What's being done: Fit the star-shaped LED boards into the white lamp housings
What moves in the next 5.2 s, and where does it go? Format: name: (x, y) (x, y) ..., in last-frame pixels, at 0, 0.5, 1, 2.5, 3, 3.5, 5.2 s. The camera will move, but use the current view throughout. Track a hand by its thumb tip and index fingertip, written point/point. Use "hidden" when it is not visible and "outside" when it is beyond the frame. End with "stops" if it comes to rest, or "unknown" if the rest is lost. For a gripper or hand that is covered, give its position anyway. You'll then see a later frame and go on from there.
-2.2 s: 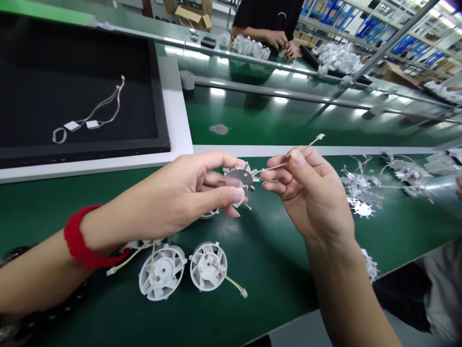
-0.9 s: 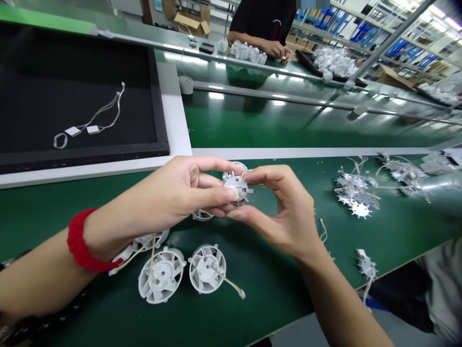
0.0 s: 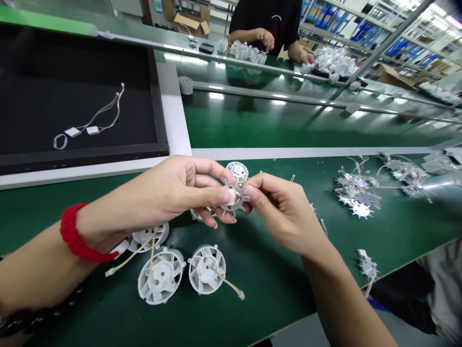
star-shaped LED board with wire: (234, 197) (226, 195) (212, 193) (206, 205) (205, 206) (202, 204) (218, 197)
round white lamp housing: (200, 213) (200, 213) (200, 213) (203, 209) (204, 209) (202, 207) (224, 184)
left hand: (248, 207)/(240, 194) (239, 200)/(232, 193) (218, 210)/(217, 183) (204, 217)/(203, 195) (208, 221)/(211, 201) (209, 213)/(207, 201) (193, 197)/(204, 211)
right hand: (240, 189)/(242, 208) (226, 198)/(238, 212) (214, 195)/(231, 212) (217, 200)/(217, 207) (225, 201)/(219, 205) (225, 208)/(220, 214) (239, 202)/(229, 210)

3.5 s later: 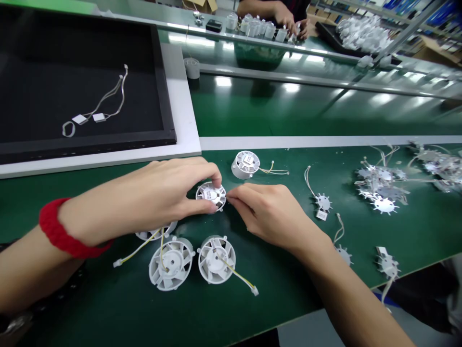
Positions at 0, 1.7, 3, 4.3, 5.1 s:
star-shaped LED board with wire: (211, 195) (233, 186) (227, 182) (214, 180) (214, 179)
round white lamp housing: (211, 198) (234, 173) (232, 175) (215, 183) (214, 182)
left hand: (218, 204)/(216, 191) (202, 187)/(214, 202) (211, 191)/(234, 193) (217, 180)/(220, 184) (216, 194)/(209, 184)
right hand: (234, 199)/(229, 205) (253, 193)/(242, 202) (252, 180)/(260, 202) (237, 187)/(231, 191) (229, 189)/(223, 187)

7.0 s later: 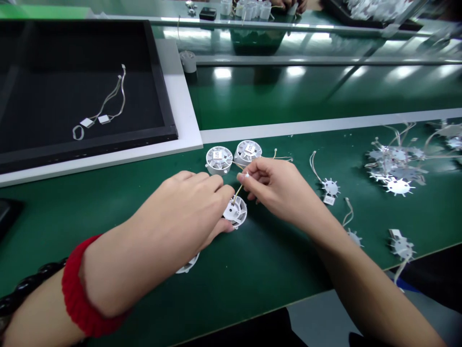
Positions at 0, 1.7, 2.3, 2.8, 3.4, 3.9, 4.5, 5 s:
round white lamp housing: (234, 211) (225, 191) (217, 191) stops
star-shaped LED board with wire: (331, 187) (302, 176) (243, 175) (230, 158) (232, 162) (244, 159) stops
left hand: (222, 221)/(221, 204) (224, 199)/(228, 189) (264, 205)/(269, 128) (236, 153)/(251, 152) (245, 158)/(257, 154) (244, 158)/(232, 164) (251, 166)/(227, 181) (262, 163)/(232, 180)
right hand: (239, 178)/(244, 187) (325, 166)/(327, 174) (329, 119)/(320, 121) (266, 146)/(269, 144) (238, 185)/(241, 157) (233, 183)/(252, 164) stops

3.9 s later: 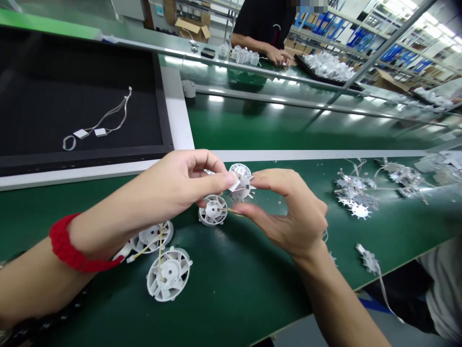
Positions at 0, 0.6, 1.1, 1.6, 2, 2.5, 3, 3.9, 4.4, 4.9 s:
star-shaped LED board with wire: (241, 187) (242, 189) (244, 189) (246, 189) (243, 190) (246, 190) (242, 189) (225, 195) (215, 207) (214, 207)
left hand: (239, 184)/(228, 188) (245, 192)/(224, 203) (255, 190)/(229, 204) (251, 191)/(229, 203) (254, 194)/(226, 204) (247, 191)/(228, 188) (252, 189)/(246, 203) (232, 200)/(228, 189) (215, 217)/(216, 201) (214, 215)/(214, 198)
right hand: (228, 205)/(246, 190) (228, 207)/(246, 191) (228, 204)/(246, 190) (231, 199)/(243, 195) (229, 198)/(240, 193) (230, 199)/(240, 194) (256, 192)/(253, 174) (231, 199)/(236, 213) (221, 209)/(235, 224) (221, 210)/(235, 223)

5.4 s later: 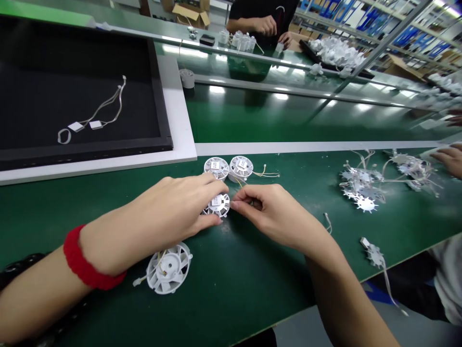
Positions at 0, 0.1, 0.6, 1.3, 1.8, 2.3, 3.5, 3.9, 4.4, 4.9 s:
round white lamp housing: (216, 205) (215, 206) (214, 204) (224, 182) (230, 172) (230, 170) (229, 179) (233, 183) (239, 190) (213, 196)
star-shaped LED board with wire: (217, 202) (216, 203) (214, 202) (222, 190) (224, 184) (224, 186) (220, 188) (221, 195) (225, 186) (211, 195)
left hand: (216, 217)/(222, 199) (215, 217)/(221, 202) (213, 215)/(219, 199) (219, 192)/(232, 178) (226, 183)/(237, 163) (224, 177)/(238, 164) (234, 195)/(242, 164) (238, 204)/(247, 170) (244, 211)/(259, 176) (213, 212)/(227, 181)
right hand: (234, 202)/(235, 213) (235, 200)/(236, 212) (239, 203)/(235, 209) (243, 187)/(241, 194) (251, 187)/(245, 190) (250, 183)/(257, 206) (253, 186)/(247, 192) (258, 186)/(252, 201) (260, 183)/(251, 193) (236, 201)/(233, 206)

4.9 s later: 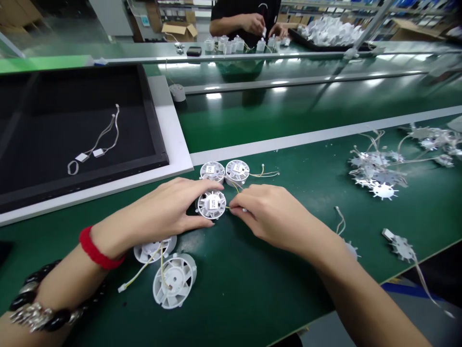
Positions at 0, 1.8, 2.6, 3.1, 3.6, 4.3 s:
round white lamp housing: (211, 205) (211, 191) stops
star-shaped LED board with wire: (211, 203) (211, 187) stops
round white lamp housing: (174, 280) (172, 285) (210, 236) (209, 241) (207, 244) (200, 228)
left hand: (213, 221)/(223, 188) (162, 226)/(171, 226) (193, 237)/(186, 247) unknown
right hand: (236, 207)/(234, 211) (177, 302)/(164, 288) (192, 250)/(214, 227) (206, 254)/(209, 258) (218, 257)/(222, 271) (237, 243)/(234, 260)

